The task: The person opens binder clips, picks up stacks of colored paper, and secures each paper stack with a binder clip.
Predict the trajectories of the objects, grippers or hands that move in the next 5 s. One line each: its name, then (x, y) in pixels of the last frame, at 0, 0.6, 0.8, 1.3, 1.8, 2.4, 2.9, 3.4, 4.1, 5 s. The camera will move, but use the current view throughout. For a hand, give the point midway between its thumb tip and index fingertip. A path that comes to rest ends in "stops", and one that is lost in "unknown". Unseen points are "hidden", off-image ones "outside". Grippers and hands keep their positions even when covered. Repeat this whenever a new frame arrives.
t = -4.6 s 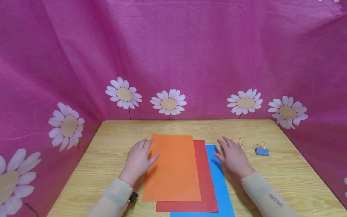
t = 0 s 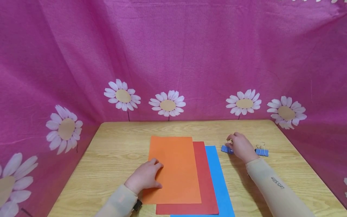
right hand: (227, 141) (228, 142) (228, 142) (228, 143) (227, 146) (228, 149) stops

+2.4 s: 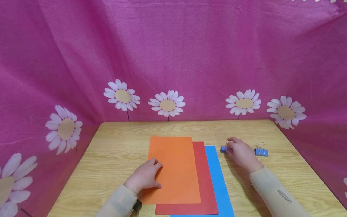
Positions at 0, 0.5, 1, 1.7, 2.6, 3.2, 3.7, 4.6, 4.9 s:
left hand: (165, 174) (165, 174) (165, 174) (165, 174) (165, 170) (159, 154) (155, 148) stops

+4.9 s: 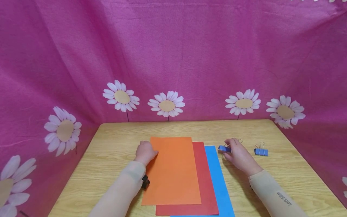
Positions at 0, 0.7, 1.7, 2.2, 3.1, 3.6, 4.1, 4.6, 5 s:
blue binder clip: (224, 149) (225, 149) (225, 149) (223, 149) (216, 149) (212, 148) (208, 146) (202, 144) (199, 144)
right hand: (224, 146) (225, 146) (225, 146) (223, 146) (218, 146) (215, 146) (210, 143) (206, 142) (204, 141)

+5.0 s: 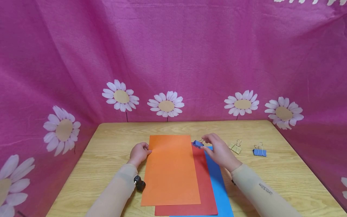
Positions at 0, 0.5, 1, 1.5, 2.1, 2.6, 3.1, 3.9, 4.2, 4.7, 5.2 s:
blue binder clip: (198, 144) (192, 140) (184, 139) (178, 137) (173, 135) (172, 133) (172, 134) (170, 137) stops
right hand: (203, 141) (197, 137) (189, 135) (182, 134) (177, 132) (175, 130) (174, 130) (172, 133) stops

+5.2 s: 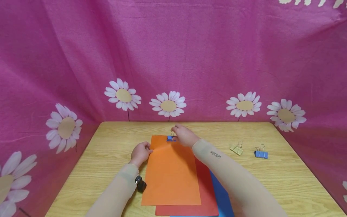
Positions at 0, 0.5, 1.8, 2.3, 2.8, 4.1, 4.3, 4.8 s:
left hand: (155, 148) (155, 148) (155, 148) (155, 148) (155, 148) (155, 148) (156, 149) (164, 153)
right hand: (174, 134) (174, 134) (175, 133) (182, 136) (192, 146) (199, 170) (200, 171) (200, 172)

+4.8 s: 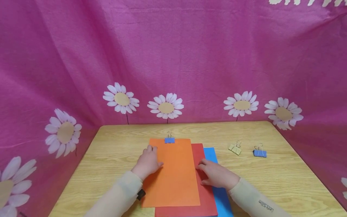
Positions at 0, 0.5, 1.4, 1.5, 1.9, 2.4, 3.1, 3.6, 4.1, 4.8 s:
orange paper stack: (170, 171) (170, 171) (170, 171) (170, 171) (170, 170) (167, 168) (162, 166) (157, 163) (152, 160) (146, 159)
blue binder clip: (170, 140) (170, 140) (170, 140) (170, 140) (170, 140) (167, 138) (164, 137) (160, 135) (155, 133) (150, 132)
left hand: (163, 154) (176, 175) (178, 183) (178, 183) (178, 182) (174, 180) (169, 177) (165, 173) (161, 170) (155, 168)

